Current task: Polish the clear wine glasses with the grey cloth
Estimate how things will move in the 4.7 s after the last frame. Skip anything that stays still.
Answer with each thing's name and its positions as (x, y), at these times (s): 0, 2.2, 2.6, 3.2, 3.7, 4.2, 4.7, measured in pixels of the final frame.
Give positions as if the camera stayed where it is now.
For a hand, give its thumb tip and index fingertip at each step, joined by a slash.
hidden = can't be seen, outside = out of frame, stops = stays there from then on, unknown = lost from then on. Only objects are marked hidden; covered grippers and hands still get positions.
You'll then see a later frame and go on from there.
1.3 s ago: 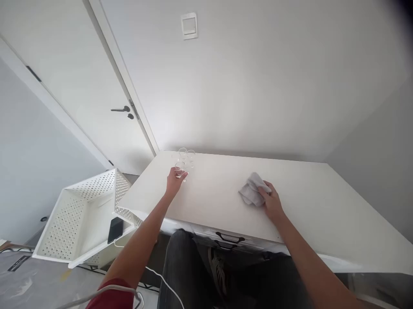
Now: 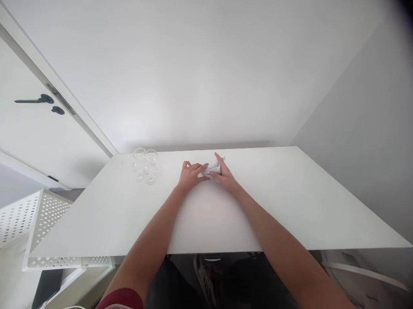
grey cloth: (214, 170) hidden (213, 166) (218, 162) (224, 164) (215, 166) (215, 164)
clear wine glass: (206, 171) (202, 165) (203, 164) (209, 163) (212, 163) (208, 164) (204, 160)
left hand: (210, 177)/(209, 167) (191, 161)/(187, 167) (191, 160)/(188, 166) (197, 163)/(198, 166) (204, 174)/(205, 169) (200, 169)/(199, 167) (198, 165)/(196, 165)

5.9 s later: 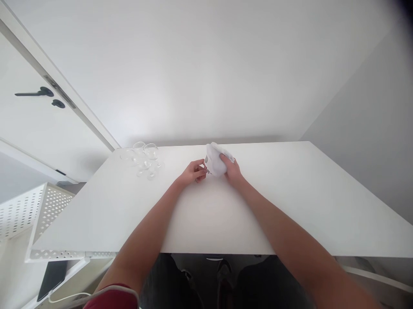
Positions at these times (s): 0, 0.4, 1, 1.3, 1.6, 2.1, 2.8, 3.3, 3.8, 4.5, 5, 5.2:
grey cloth: (217, 160) (213, 167) (207, 161) (209, 163) (215, 156) (204, 173) (220, 158) (205, 172) (209, 173) (215, 164) stops
clear wine glass: (212, 161) (213, 162) (214, 159) (216, 157) (221, 151) (203, 163) (201, 160) (199, 162) (201, 162) stops
left hand: (208, 172)/(206, 171) (208, 170)/(204, 169) (208, 170)/(207, 165) (211, 174)/(211, 160) (210, 170)/(212, 155) (200, 164)/(205, 152) (193, 159)/(196, 149) (191, 157)/(199, 150) (194, 156)/(201, 150) (205, 168)/(199, 151) (207, 171)/(207, 155) (207, 171)/(206, 153)
right hand: (219, 156)/(217, 158) (211, 166)/(214, 160) (212, 161)/(206, 155) (208, 164)/(209, 157) (219, 154)/(217, 151) (201, 172)/(198, 166) (221, 156)/(223, 155) (211, 161)/(206, 168) (206, 165)/(205, 169) (212, 161)/(214, 159) (215, 159)/(215, 157) (213, 162)/(216, 161)

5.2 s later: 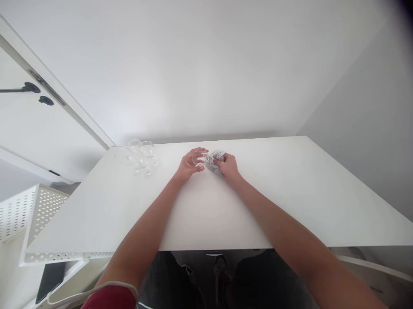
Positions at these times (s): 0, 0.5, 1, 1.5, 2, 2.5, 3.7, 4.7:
grey cloth: (215, 161) (215, 161) (205, 173) (217, 164) (237, 158) (233, 159) (215, 167) (227, 151)
clear wine glass: (201, 160) (195, 156) (200, 155) (224, 145) (253, 142) stops
clear wine glass: (148, 167) (148, 167) (148, 167) (148, 167) (148, 167) (148, 167) (145, 164) (196, 157)
left hand: (205, 168)/(204, 150) (199, 157)/(195, 142) (203, 159)/(199, 146) (199, 154)/(195, 146) (165, 145)/(180, 147) (154, 150)/(168, 151) (139, 171)/(146, 167) (201, 156)/(200, 148)
right hand: (211, 158)/(214, 157) (214, 165)/(209, 155) (207, 176)/(197, 169) (219, 170)/(218, 164) (238, 164)/(241, 160) (234, 165)/(237, 156) (223, 160)/(220, 155) (226, 149)/(227, 152)

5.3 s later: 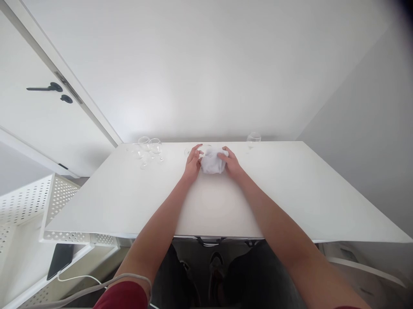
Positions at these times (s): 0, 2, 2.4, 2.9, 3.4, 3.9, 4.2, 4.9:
grey cloth: (213, 160) (211, 158) (208, 161) (209, 161) (212, 159) (213, 160) (211, 159) (227, 156)
clear wine glass: (202, 153) (203, 152) (200, 152) (201, 153) (201, 155) (204, 155) (204, 155) (209, 159)
left hand: (199, 150)/(202, 145) (204, 154)/(206, 147) (203, 154)/(203, 148) (202, 152)/(202, 149) (203, 152)/(203, 149) (205, 154)/(207, 147) (205, 153)/(207, 147) (206, 157)/(206, 160)
right hand: (217, 153)/(218, 154) (209, 161)/(214, 141) (210, 167)/(208, 146) (213, 164)/(211, 145) (215, 162)/(217, 140) (213, 164)/(210, 146) (213, 165)/(210, 144) (231, 146)/(231, 145)

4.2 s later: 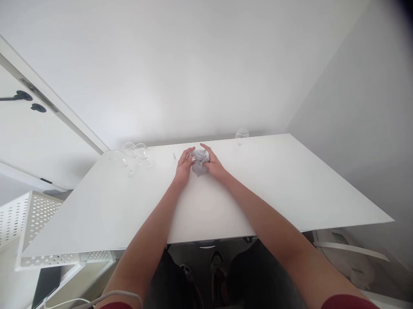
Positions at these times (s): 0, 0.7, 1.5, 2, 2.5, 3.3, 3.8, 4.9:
grey cloth: (200, 160) (216, 156) (203, 150) (210, 141) (214, 156) (203, 145) (204, 144) (197, 159)
clear wine glass: (193, 157) (198, 160) (202, 157) (199, 153) (208, 159) (201, 155) (197, 154) (195, 151)
left hand: (192, 155)/(195, 149) (194, 159)/(195, 162) (202, 162)/(202, 167) (198, 158)/(199, 165) (207, 168)/(206, 176) (203, 163)/(202, 167) (201, 161)/(198, 167) (198, 160)/(191, 157)
right hand: (203, 166)/(197, 145) (218, 145)/(219, 144) (220, 144)/(209, 140) (208, 152)/(203, 141) (220, 141)/(211, 150) (197, 163)/(193, 153) (197, 166)/(190, 158) (196, 159)/(195, 155)

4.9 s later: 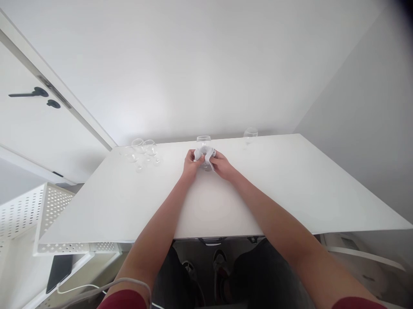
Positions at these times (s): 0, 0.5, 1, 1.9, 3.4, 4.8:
grey cloth: (206, 156) (206, 166) (205, 165) (210, 163) (205, 175) (227, 170)
clear wine glass: (204, 149) (198, 156) (197, 155) (197, 152) (197, 156) (239, 140)
left hand: (206, 157)/(199, 155) (197, 150)/(199, 146) (196, 150)/(197, 146) (200, 155)/(194, 143) (202, 154)/(194, 142) (194, 152)/(191, 149)
right hand: (205, 157)/(204, 152) (202, 157)/(203, 162) (199, 160)/(200, 162) (211, 152)/(210, 156) (206, 175)/(198, 168) (228, 159)/(233, 154)

